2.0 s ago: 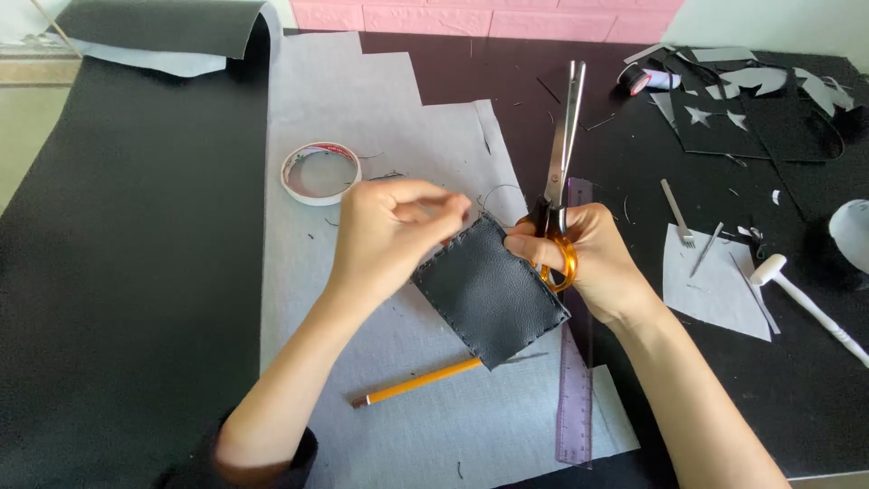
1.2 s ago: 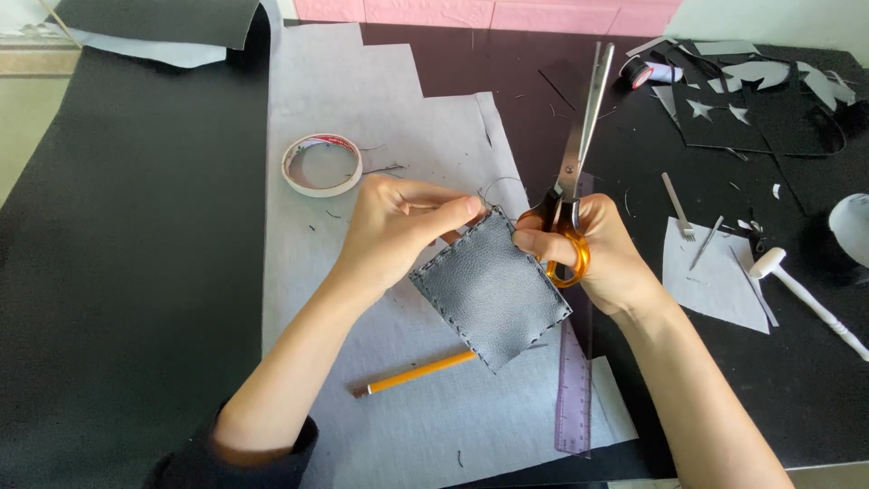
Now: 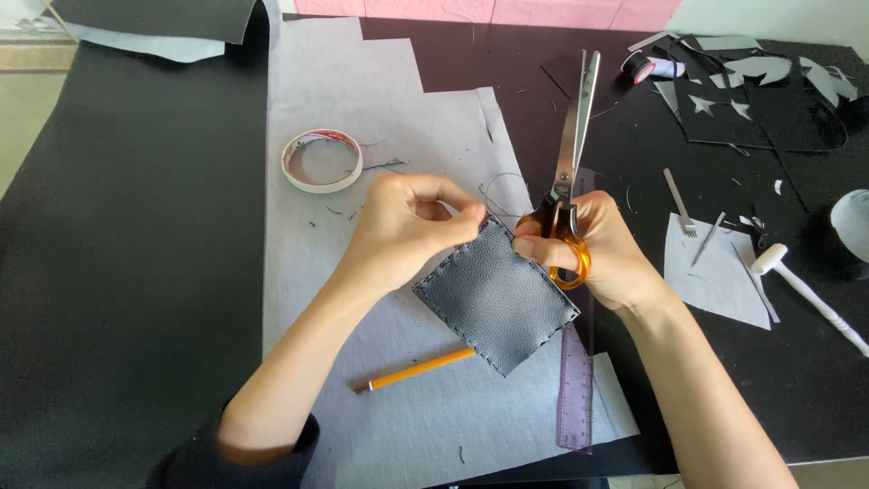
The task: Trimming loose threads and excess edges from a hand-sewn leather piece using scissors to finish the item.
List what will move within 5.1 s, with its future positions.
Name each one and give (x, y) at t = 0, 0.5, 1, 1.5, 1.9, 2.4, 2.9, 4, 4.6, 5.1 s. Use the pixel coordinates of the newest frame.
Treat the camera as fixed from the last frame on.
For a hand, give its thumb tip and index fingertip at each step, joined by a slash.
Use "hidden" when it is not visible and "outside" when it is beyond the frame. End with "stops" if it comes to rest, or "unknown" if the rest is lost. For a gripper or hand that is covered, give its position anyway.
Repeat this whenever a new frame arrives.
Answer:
black stitched leather pouch: (496, 296) (501, 301) (500, 308) (497, 292) (502, 285) (486, 249) (487, 254) (497, 270) (497, 257) (473, 272)
orange-handled scissors: (563, 182) (565, 185) (563, 187) (578, 179) (597, 167) (599, 158) (556, 196) (544, 201) (562, 169) (539, 183)
left hand: (485, 218)/(483, 218) (489, 221)/(495, 221) (487, 224)/(496, 220) (459, 175)/(466, 180) (525, 230)/(539, 201) (496, 197)/(492, 205) (503, 211)/(497, 206) (507, 215)/(503, 200) (499, 201)/(497, 188) (492, 199)/(489, 190)
right hand: (512, 249)/(519, 242) (515, 252)/(524, 248) (516, 256)/(516, 252) (525, 242)/(523, 236) (512, 236)/(505, 224) (590, 177)/(617, 203) (594, 203)/(600, 204) (587, 205)/(597, 208) (569, 191)/(586, 201) (488, 242)/(502, 243)

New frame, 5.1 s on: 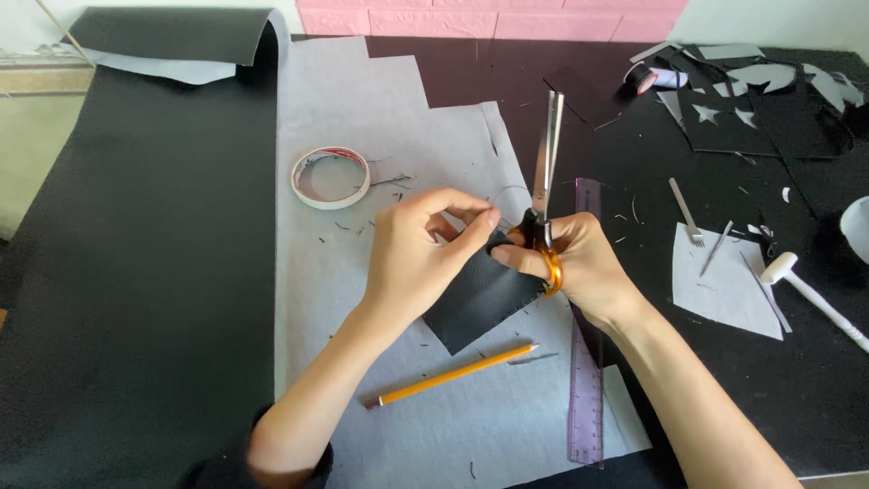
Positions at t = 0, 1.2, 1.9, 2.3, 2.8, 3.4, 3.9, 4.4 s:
black stitched leather pouch: (478, 288) (484, 271) (485, 282) (486, 279) (487, 276) (482, 283) (486, 276) (473, 256)
orange-handled scissors: (542, 198) (555, 191) (560, 188) (564, 185) (561, 185) (554, 192) (562, 187) (545, 194)
left hand: (495, 217)/(492, 208) (495, 215)/(485, 206) (481, 215)/(487, 211) (487, 215)/(492, 211) (475, 217)/(488, 194) (477, 226)/(478, 218) (465, 199)/(460, 198) (476, 209)/(476, 201)
right hand: (492, 257)/(506, 258) (498, 244)/(511, 241) (503, 250)/(512, 245) (510, 246)/(518, 243) (506, 242)/(516, 239) (503, 251)/(514, 246) (505, 243)/(516, 238) (524, 223)/(545, 232)

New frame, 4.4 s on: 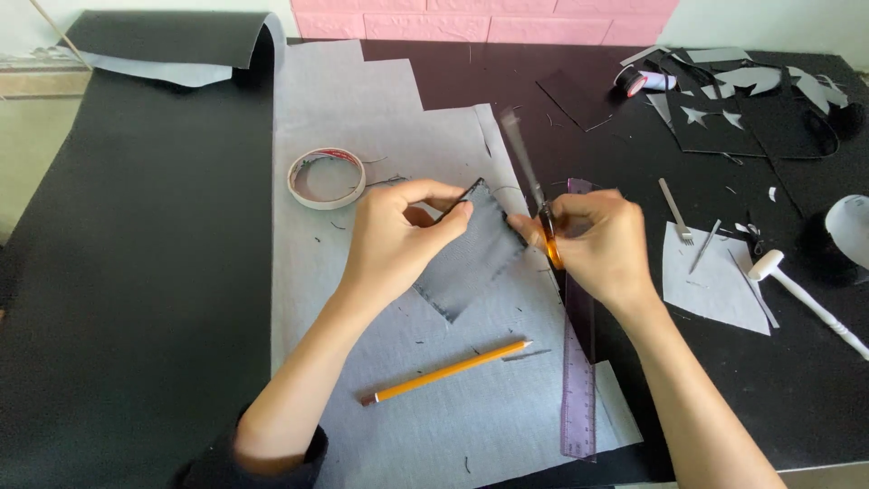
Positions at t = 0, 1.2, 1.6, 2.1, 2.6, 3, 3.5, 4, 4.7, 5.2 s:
orange-handled scissors: (536, 193) (517, 213) (529, 201) (564, 178) (520, 217) (524, 217) (527, 218) (525, 216) (574, 170) (583, 165)
left hand: (469, 207)/(469, 199) (465, 216)/(461, 211) (464, 205)/(461, 195) (475, 210)/(474, 203) (484, 211)/(485, 211) (481, 213)/(481, 209) (481, 210)/(486, 200) (484, 212)/(486, 203) (472, 190)/(467, 182) (480, 186)/(471, 180)
right hand: (516, 221)/(536, 230) (563, 225)/(567, 237) (566, 223)/(567, 241) (500, 224)/(511, 224) (541, 239)/(533, 230) (567, 240)/(561, 242) (568, 237)/(571, 247) (574, 229)/(581, 241) (523, 207)/(525, 225) (529, 212)/(530, 222)

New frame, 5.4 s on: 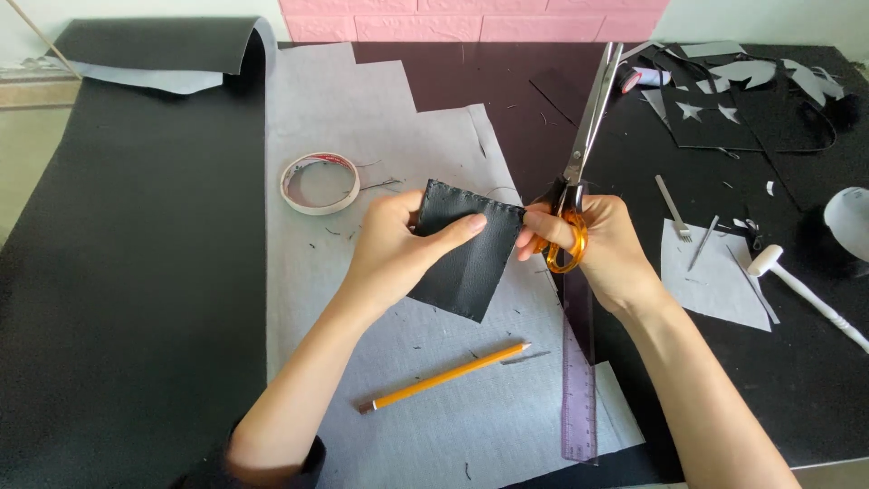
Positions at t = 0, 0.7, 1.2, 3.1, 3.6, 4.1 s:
black stitched leather pouch: (464, 250) (457, 245) (472, 245) (421, 243) stops
orange-handled scissors: (576, 166) (574, 169) (592, 161) (560, 152) (555, 142) (554, 157)
left hand: (475, 225)/(465, 216) (465, 220)/(455, 216) (469, 228)/(451, 155) unknown
right hand: (521, 218)/(518, 222) (516, 222)/(521, 220) (530, 206)/(536, 222) (570, 193)/(583, 174) stops

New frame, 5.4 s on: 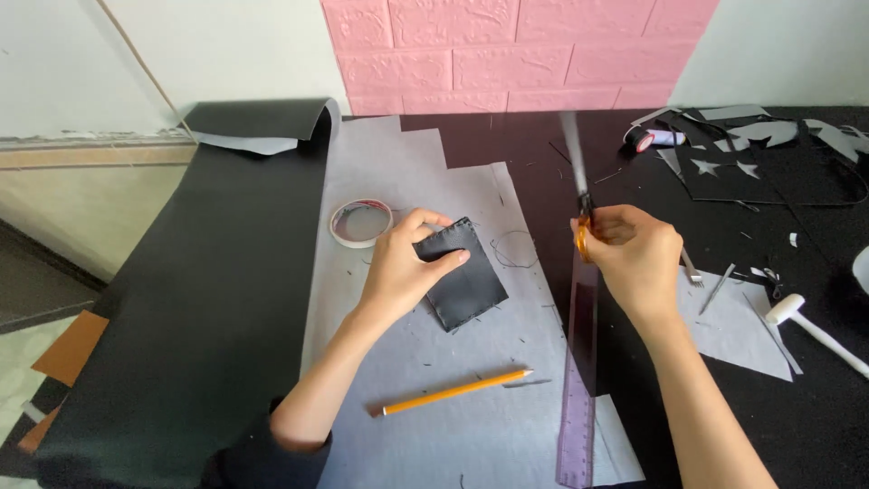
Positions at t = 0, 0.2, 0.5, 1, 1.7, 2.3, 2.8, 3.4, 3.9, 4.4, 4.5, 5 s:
black stitched leather pouch: (459, 274) (467, 273) (475, 277) (454, 264) (478, 236) (478, 241) (481, 236) (442, 229) (451, 230) (462, 245) stops
orange-handled scissors: (581, 187) (587, 186) (568, 212) (530, 230) (549, 218) (554, 212) (556, 210) (571, 200) (542, 212) stops
left hand: (462, 256)/(449, 223) (470, 252)/(460, 225) (482, 253)/(473, 230) (459, 232)/(451, 206) (491, 250)/(457, 196) (453, 225)/(453, 199) (464, 236)/(447, 198) (453, 223)/(440, 210) (461, 225)/(448, 207) (473, 237)/(459, 218) stops
right hand: (564, 229)/(583, 223) (530, 225)/(548, 220) (497, 262)/(520, 242) (488, 286)/(503, 269) (486, 269)/(505, 256) (500, 260)/(515, 251) (503, 261)/(516, 248) (559, 239)/(575, 229) (563, 243)/(581, 215) (572, 238)/(585, 220) (573, 235)/(585, 222) (571, 240)/(580, 232)

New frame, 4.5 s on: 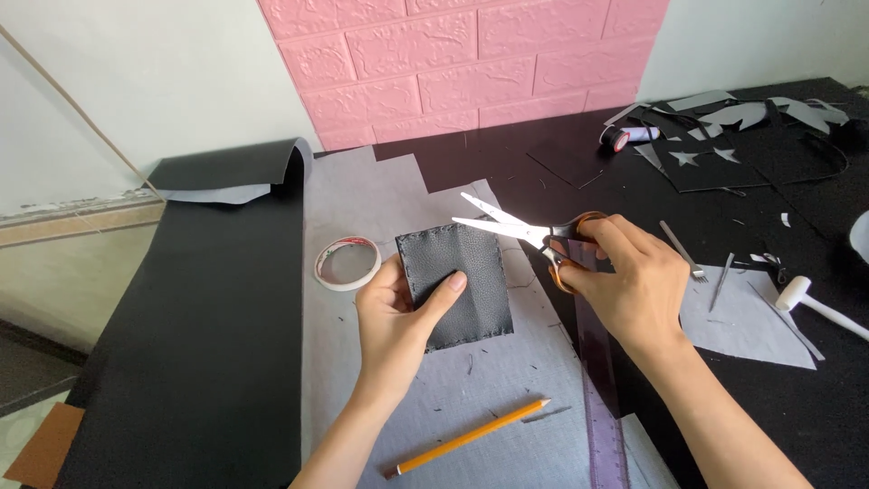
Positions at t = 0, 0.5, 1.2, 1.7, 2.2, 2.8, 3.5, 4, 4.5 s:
black stitched leather pouch: (456, 285) (454, 284) (458, 287) (459, 287) (454, 282) (476, 300) (467, 318) (467, 287) (430, 261)
orange-handled scissors: (534, 234) (532, 235) (525, 236) (522, 237) (548, 227) (573, 212) (534, 246) (554, 236) (522, 254)
left hand: (466, 274)/(448, 254) (468, 271)/(450, 255) (471, 272)/(452, 255) (475, 273)/(454, 257) (468, 271)/(452, 252) (483, 295)/(474, 285) (491, 296)/(479, 287) (469, 285)/(469, 291) (472, 279)/(474, 300)
right hand: (569, 252)/(579, 238) (567, 256)/(576, 247) (550, 266)/(566, 251) (543, 274)/(561, 256) (570, 266)/(571, 260) (526, 260)/(531, 281) (497, 299)/(494, 288) (503, 282)/(501, 275) (478, 307)/(482, 313)

